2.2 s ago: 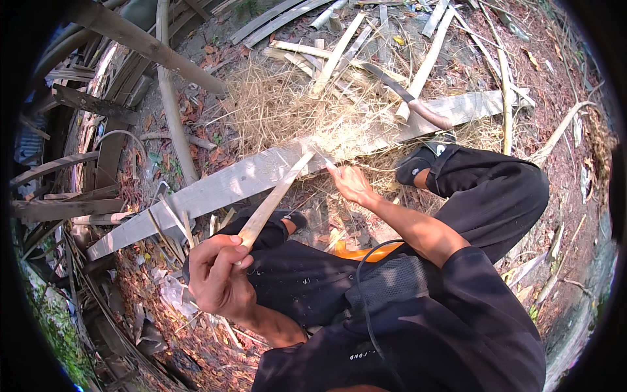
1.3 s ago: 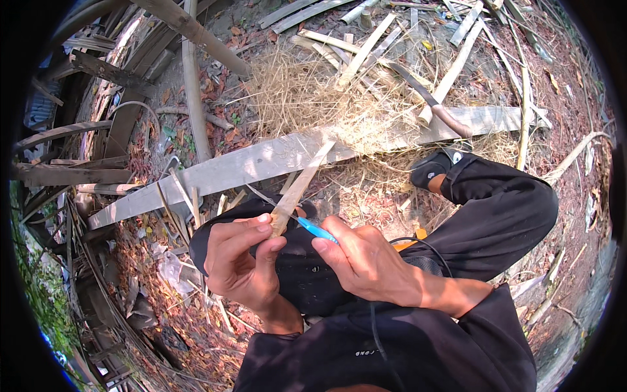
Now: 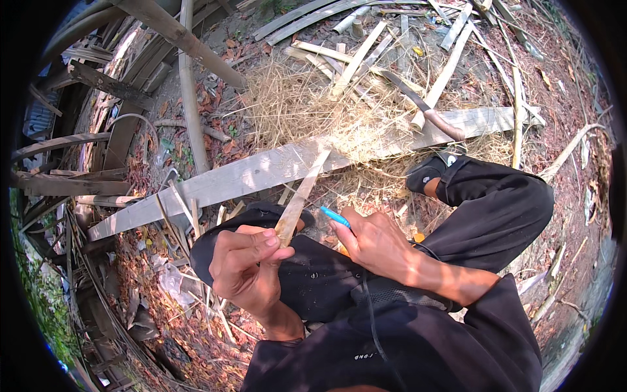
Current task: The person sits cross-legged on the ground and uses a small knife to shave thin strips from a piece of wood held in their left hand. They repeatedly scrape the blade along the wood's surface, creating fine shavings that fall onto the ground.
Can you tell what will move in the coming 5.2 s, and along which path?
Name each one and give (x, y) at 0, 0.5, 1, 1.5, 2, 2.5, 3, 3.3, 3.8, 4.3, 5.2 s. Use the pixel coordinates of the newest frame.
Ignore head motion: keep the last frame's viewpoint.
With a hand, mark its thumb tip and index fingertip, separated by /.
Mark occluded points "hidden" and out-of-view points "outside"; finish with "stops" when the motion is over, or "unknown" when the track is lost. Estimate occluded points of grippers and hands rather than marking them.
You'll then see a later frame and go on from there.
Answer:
thin bamboo strip: (301, 197) (308, 192) (306, 194) (297, 190) (293, 191) (302, 189) (304, 192) (309, 193) (290, 194) (292, 196) (287, 192)
small blue-handled knife: (321, 209) (334, 186) (328, 174) (349, 164) (317, 168) (329, 163) (328, 157) (337, 159) (349, 165) (331, 163) (343, 161)
left hand: (289, 242)/(270, 237) (292, 235)/(274, 236) (287, 239)/(268, 237) (259, 237)/(244, 231) (257, 245)/(239, 238) (270, 245)/(247, 239) (265, 224)/(253, 225) (279, 237)/(258, 236) (262, 256)/(238, 248) (268, 261)/(244, 255) (255, 252)/(232, 246)
right hand: (334, 224)/(349, 223) (341, 198)/(354, 198) (337, 187)/(345, 188) (352, 173)/(361, 174) (326, 182)/(332, 179) (337, 177)/(343, 176) (335, 166)/(342, 166) (341, 168)/(348, 165) (352, 172)/(356, 172) (336, 174)/(341, 172) (343, 170)/(350, 168)

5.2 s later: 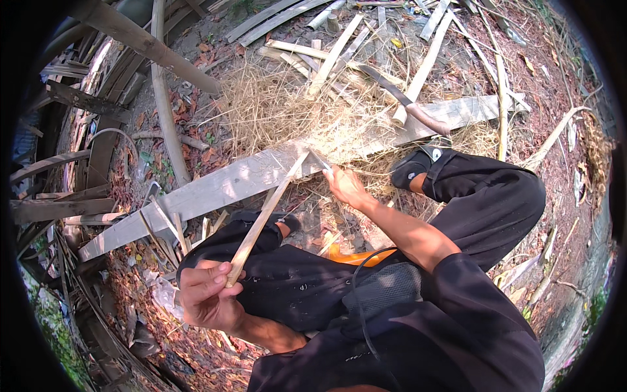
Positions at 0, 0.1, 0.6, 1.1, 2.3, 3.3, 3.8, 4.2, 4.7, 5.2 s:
thin bamboo strip: (265, 215) (263, 218) (269, 227) (269, 221) (266, 220) (258, 217) (255, 218) (260, 219) (258, 219) (254, 217)
small blue-handled knife: (324, 165) (316, 162) (313, 168) (313, 162) (331, 167) (305, 174) (301, 178) (314, 167) (309, 160) (311, 158)
left hand: (239, 281)/(215, 276) (239, 279)/(218, 276) (258, 271)/(240, 276) (250, 273)/(234, 276) (248, 276)/(229, 275) (229, 275)/(216, 275) (216, 267)/(210, 281) (234, 262)/(224, 274) (223, 260)/(217, 273) (217, 262)/(211, 269)
right hand: (326, 174)/(332, 171) (320, 174)/(327, 173) (320, 180)/(325, 174) (320, 174)/(326, 168) (333, 175)/(340, 172) (311, 186)/(315, 179) (309, 190)/(317, 185) (317, 179)/(324, 175) (318, 172)/(325, 168) (321, 166)/(326, 158)

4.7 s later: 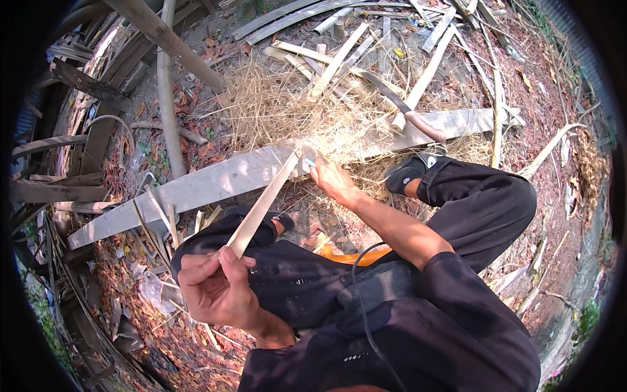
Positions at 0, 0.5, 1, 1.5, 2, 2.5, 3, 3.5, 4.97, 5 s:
small blue-handled knife: (306, 161) (308, 158) (315, 154) (292, 165) (282, 222) (291, 205) (296, 186) (279, 227) (307, 172) (305, 171)
left hand: (223, 246)/(216, 260) (217, 248)/(210, 254) (231, 254)/(216, 257) (238, 251)/(220, 252) (254, 247)/(238, 255) (257, 247)/(240, 255) (255, 246)/(237, 252) (249, 249)/(238, 252) (249, 246)/(229, 250) (246, 246)/(228, 250)
right hand: (314, 173)/(321, 169) (318, 167)/(323, 159) (319, 165)/(323, 158) (302, 177)/(311, 180) (296, 244)/(309, 235) (301, 222)/(311, 215) (307, 200)/(316, 197) (294, 247)/(306, 238) (312, 184)/(318, 179) (311, 182)/(317, 177)

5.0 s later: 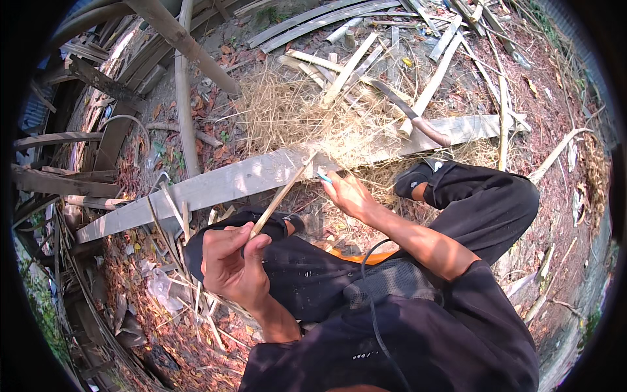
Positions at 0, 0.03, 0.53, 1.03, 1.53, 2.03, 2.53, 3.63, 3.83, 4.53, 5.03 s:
small blue-handled knife: (319, 173) (317, 173) (317, 167) (311, 172) (319, 170) (311, 171) (322, 168) (330, 159) (319, 153) (292, 198) (286, 205)
left hand: (263, 230)/(245, 233) (261, 230)/(243, 232) (251, 227)/(238, 229) (263, 229)/(249, 233) (249, 228)/(237, 230) (248, 230)/(240, 242) (254, 224)/(244, 237) stops
right hand: (324, 184)/(330, 180) (323, 182)/(329, 178) (323, 178)/(329, 176) (320, 184)/(329, 184) (322, 183)/(327, 179) (316, 183)/(321, 178) (326, 176)/(331, 172) (333, 167)/(342, 167) (322, 164)/(331, 168) (301, 216)/(315, 214) (299, 222)/(309, 216)

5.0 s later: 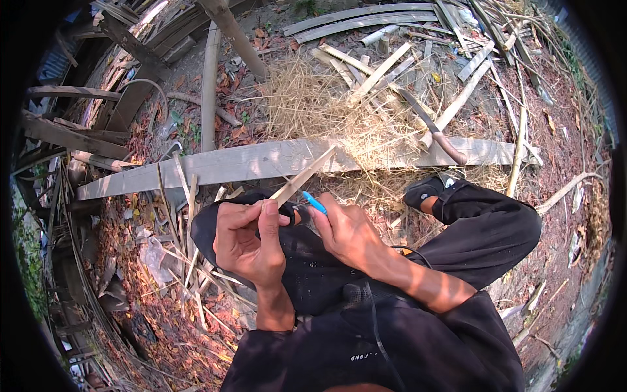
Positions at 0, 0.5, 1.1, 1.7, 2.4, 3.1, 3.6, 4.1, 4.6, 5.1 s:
thin bamboo strip: (300, 179) (296, 172) (311, 175) (298, 182) (328, 165) (312, 161) (295, 161) (307, 159) (315, 163) (303, 158)
small blue-handled knife: (304, 193) (310, 173) (356, 171) (331, 167) (357, 181) (352, 173) (317, 158) (346, 157) (344, 164) (345, 166)
left hand: (269, 204)/(260, 208) (255, 194)/(246, 200) (283, 199)/(273, 204) (258, 200)/(252, 202) (301, 185)/(294, 179) (278, 179)/(275, 168) (244, 170)/(245, 162) (254, 168)/(256, 160) (272, 176)/(271, 167) (256, 173)/(255, 164)
right hand: (314, 212)/(324, 208) (319, 188)/(330, 187) (351, 179)/(360, 180) (334, 177)/(344, 182) (359, 181)/(363, 189) (355, 180)/(362, 185) (324, 167)/(331, 169) (348, 169)/(354, 174) stops

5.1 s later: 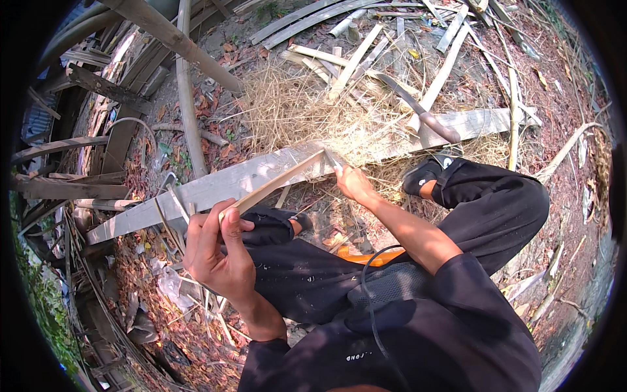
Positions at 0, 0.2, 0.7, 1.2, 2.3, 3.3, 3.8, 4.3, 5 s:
small blue-handled knife: (336, 166) (297, 158) (319, 176) (299, 189) (302, 189) (281, 194) (298, 176) (313, 175) (294, 201)
left hand: (228, 209)/(226, 199) (233, 209)/(230, 200) (241, 206)/(237, 198) (236, 212)/(222, 209) (242, 213)/(235, 211) (252, 209)/(245, 205) (240, 207)/(236, 197) (239, 210)/(233, 202) (239, 214)/(229, 208)
right hand: (334, 170)/(344, 173) (304, 175)/(314, 174) (326, 191)/(336, 191) (309, 213)/(320, 208) (315, 213)/(327, 209) (295, 223)/(307, 216) (307, 205)/(317, 202) (323, 196)/(333, 191) (307, 220)/(323, 222)

